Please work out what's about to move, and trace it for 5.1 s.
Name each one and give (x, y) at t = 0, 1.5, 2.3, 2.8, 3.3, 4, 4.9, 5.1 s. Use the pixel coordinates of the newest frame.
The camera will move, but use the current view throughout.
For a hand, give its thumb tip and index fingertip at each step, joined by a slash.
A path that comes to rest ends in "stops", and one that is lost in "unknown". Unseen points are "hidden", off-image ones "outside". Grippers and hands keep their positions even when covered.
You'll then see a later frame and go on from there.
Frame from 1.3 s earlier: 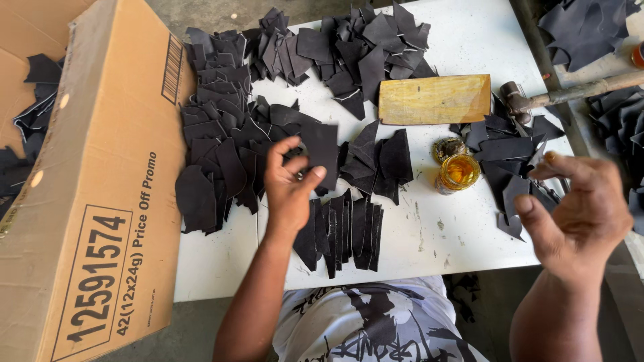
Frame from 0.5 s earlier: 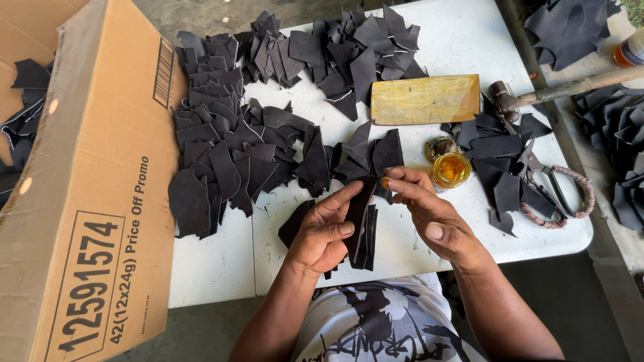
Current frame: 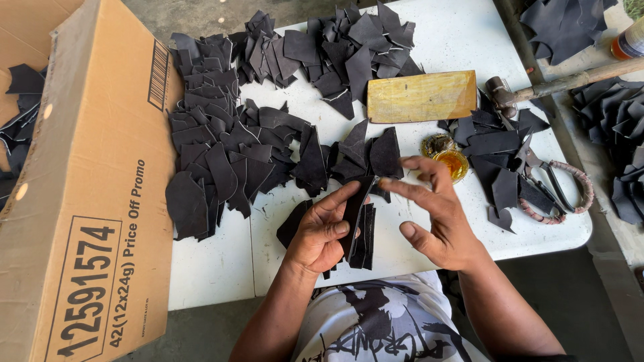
black leather piece: (355, 211) (347, 178) (394, 156) (387, 154) stops
black leather piece: hidden hidden hidden hidden (344, 155) (360, 195) (360, 211) (358, 209)
left hand: (347, 225)/(355, 184) (330, 188)/(328, 173) (363, 168)/(385, 161) (272, 125)/(284, 112) (316, 168)/(336, 141) (353, 189)/(353, 158) (353, 201)/(359, 168) (350, 196)/(350, 169)
right hand: (402, 231)/(387, 186) (457, 209)/(461, 185) (458, 198)/(455, 177) (457, 191)/(455, 174) (444, 192)/(477, 144) (395, 220)/(404, 162) (389, 263)/(372, 233) (404, 259)/(389, 219)

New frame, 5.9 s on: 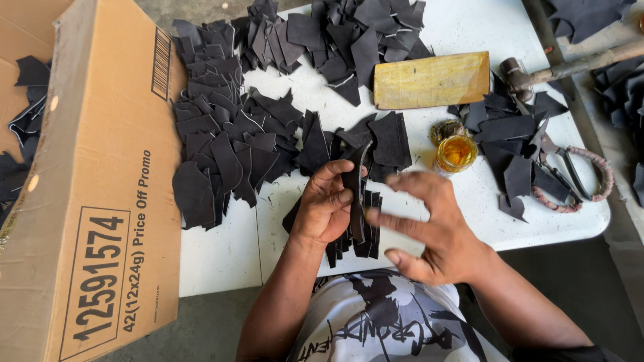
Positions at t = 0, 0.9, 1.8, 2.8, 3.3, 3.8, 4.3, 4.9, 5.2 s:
black leather piece: (356, 191) (354, 187) (354, 198) (389, 131) (385, 138) (385, 138) (385, 138) (385, 138) hidden
black leather piece: hidden hidden hidden hidden hidden hidden (254, 87) (357, 165) (373, 141)
left hand: (348, 194)/(350, 163) (347, 206)/(351, 152) (345, 201)/(348, 174) (382, 144)/(378, 150) (365, 160)/(377, 146) (288, 130)/(284, 100) (269, 87)/(254, 86) (332, 155)/(338, 124) (366, 162)/(331, 111)
right hand: (390, 256)/(372, 217) (389, 255)/(373, 215) (398, 273)/(382, 235) (495, 184)/(512, 152) (461, 178)/(466, 158) (443, 183)/(450, 160) (454, 182)/(458, 150) (408, 191)/(452, 111) (390, 168)/(438, 108)

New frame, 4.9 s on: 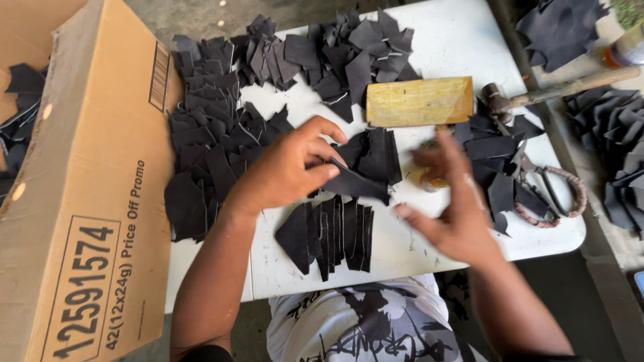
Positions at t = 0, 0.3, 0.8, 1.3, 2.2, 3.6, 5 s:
black leather piece: (354, 183) (370, 160) (369, 195) (373, 210) (364, 213) (371, 224) (393, 154)
left hand: (331, 173)/(338, 144) (364, 181)/(331, 131) (367, 203)/(370, 180) (364, 219)/(372, 185) (356, 210)/(361, 180) (359, 237)/(368, 190) (367, 162)/(374, 157)
right hand: (402, 209)/(445, 136) (386, 187)/(430, 132) (439, 214)/(418, 177) (410, 224)/(399, 178) (394, 267)/(374, 234) (389, 236)/(382, 197) (466, 199)/(471, 175)

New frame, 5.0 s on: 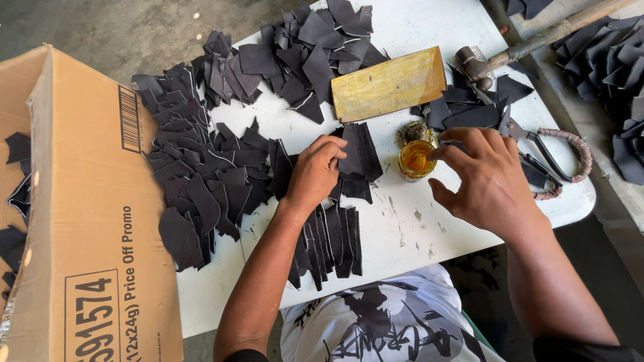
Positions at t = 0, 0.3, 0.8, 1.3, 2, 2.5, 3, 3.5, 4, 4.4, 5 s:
black leather piece: hidden hidden hidden hidden (327, 173) (338, 214) (334, 222) (331, 221) (331, 219) (327, 206) (319, 202)
left hand: (335, 160)/(341, 154) (305, 164)/(324, 151) (251, 158)/(256, 152) (242, 141)/(236, 130) (307, 181)/(295, 163) (336, 220)/(334, 200) (327, 238)/(329, 186) (323, 234)/(329, 181) (323, 232)/(325, 183) (320, 233)/(320, 187) (323, 234)/(314, 176)
right hand: (436, 182)/(436, 156) (428, 177)/(421, 156) (416, 185)/(417, 160) (429, 185)/(426, 153) (376, 211)/(409, 137) (386, 205)/(377, 148) (375, 235)/(346, 191) (362, 246)/(338, 204) (360, 259)/(337, 222) (360, 268)/(331, 230) (358, 258)/(335, 227)

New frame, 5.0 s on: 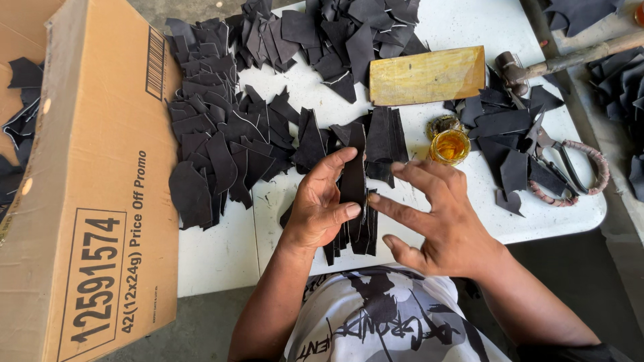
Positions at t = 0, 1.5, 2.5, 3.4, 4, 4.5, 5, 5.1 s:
black leather piece: (353, 179) (335, 198) (304, 219) (295, 230) (295, 230) (295, 230) hidden hidden
triangular black leather piece: hidden hidden hidden hidden (263, 131) (320, 171) (355, 199) (354, 199)
left hand: (358, 209)/(354, 151) (332, 190)/(325, 186) (288, 223)/(287, 225) (247, 141)/(243, 133) (248, 130)/(226, 96) (309, 153)/(306, 141) (351, 194)/(355, 157) (352, 195)/(356, 159)
right hand: (390, 238)/(375, 202) (366, 239)/(350, 195) (456, 211)/(467, 163) (459, 176)/(460, 153) (459, 173)/(458, 149) (474, 175)/(495, 150) (396, 220)/(385, 163) (393, 209)/(387, 151)

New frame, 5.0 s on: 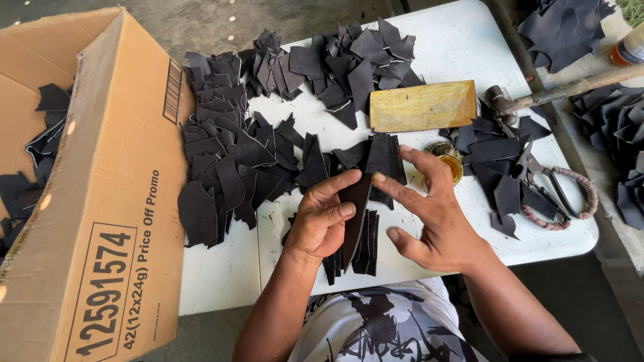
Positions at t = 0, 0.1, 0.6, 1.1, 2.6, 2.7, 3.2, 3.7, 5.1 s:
triangular black leather piece: (354, 213) (354, 214) (352, 211) (349, 205) (351, 185) (350, 188) (344, 192) (337, 202) (380, 154)
left hand: (351, 208)/(355, 175) (351, 210)/(356, 176) (348, 207)/(355, 173) (343, 192)/(343, 173) (348, 224)/(348, 159) (349, 223)/(349, 159) (341, 225)/(345, 162) (340, 218)/(332, 178) (358, 173)/(371, 164)
right hand: (392, 233)/(382, 180) (390, 222)/(384, 169) (394, 248)/(372, 208) (384, 273)/(364, 244) (376, 238)/(363, 196) (377, 239)/(361, 196) (369, 281)/(349, 250) (398, 256)/(387, 210) (461, 200)/(471, 173)

